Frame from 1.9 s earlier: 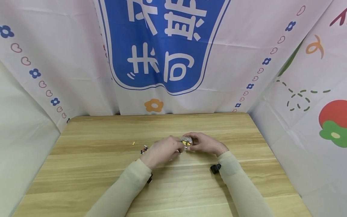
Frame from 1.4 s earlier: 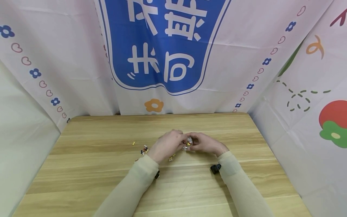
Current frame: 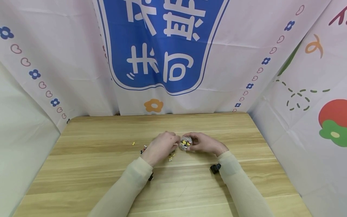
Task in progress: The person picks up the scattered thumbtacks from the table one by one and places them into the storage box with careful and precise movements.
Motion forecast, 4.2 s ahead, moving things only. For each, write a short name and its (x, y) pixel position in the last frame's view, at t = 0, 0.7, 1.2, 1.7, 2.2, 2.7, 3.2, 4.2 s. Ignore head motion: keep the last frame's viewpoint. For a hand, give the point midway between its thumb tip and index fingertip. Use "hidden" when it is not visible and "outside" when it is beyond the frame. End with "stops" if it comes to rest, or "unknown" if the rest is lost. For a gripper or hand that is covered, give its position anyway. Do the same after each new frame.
left hand: (173, 146) (170, 151) (169, 152) (172, 147) (176, 142) (180, 140) (179, 140) (172, 154)

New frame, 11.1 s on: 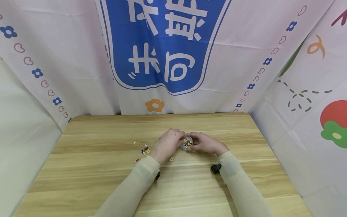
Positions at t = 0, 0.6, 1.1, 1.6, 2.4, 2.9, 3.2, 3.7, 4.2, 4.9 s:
left hand: (180, 141) (173, 149) (167, 158) (167, 158) (167, 158) (171, 153) (174, 148) (180, 142) (183, 143) (175, 146)

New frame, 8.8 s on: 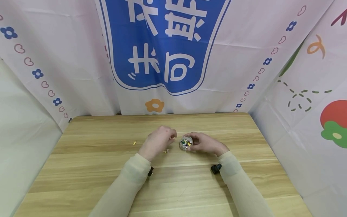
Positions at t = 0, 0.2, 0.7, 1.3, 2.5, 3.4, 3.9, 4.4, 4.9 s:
left hand: (171, 139) (168, 142) (165, 148) (163, 150) (172, 142) (182, 142) (177, 142) (169, 146) (162, 152)

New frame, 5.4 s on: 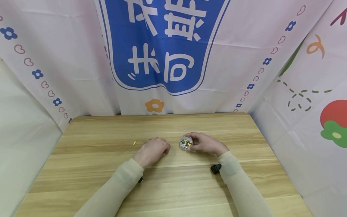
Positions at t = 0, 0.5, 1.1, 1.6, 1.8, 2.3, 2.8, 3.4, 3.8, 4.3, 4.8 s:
left hand: (159, 153) (160, 152) (167, 147) (175, 143) (178, 144) (183, 142) (177, 140) (159, 138) (144, 135) (131, 140) (130, 143)

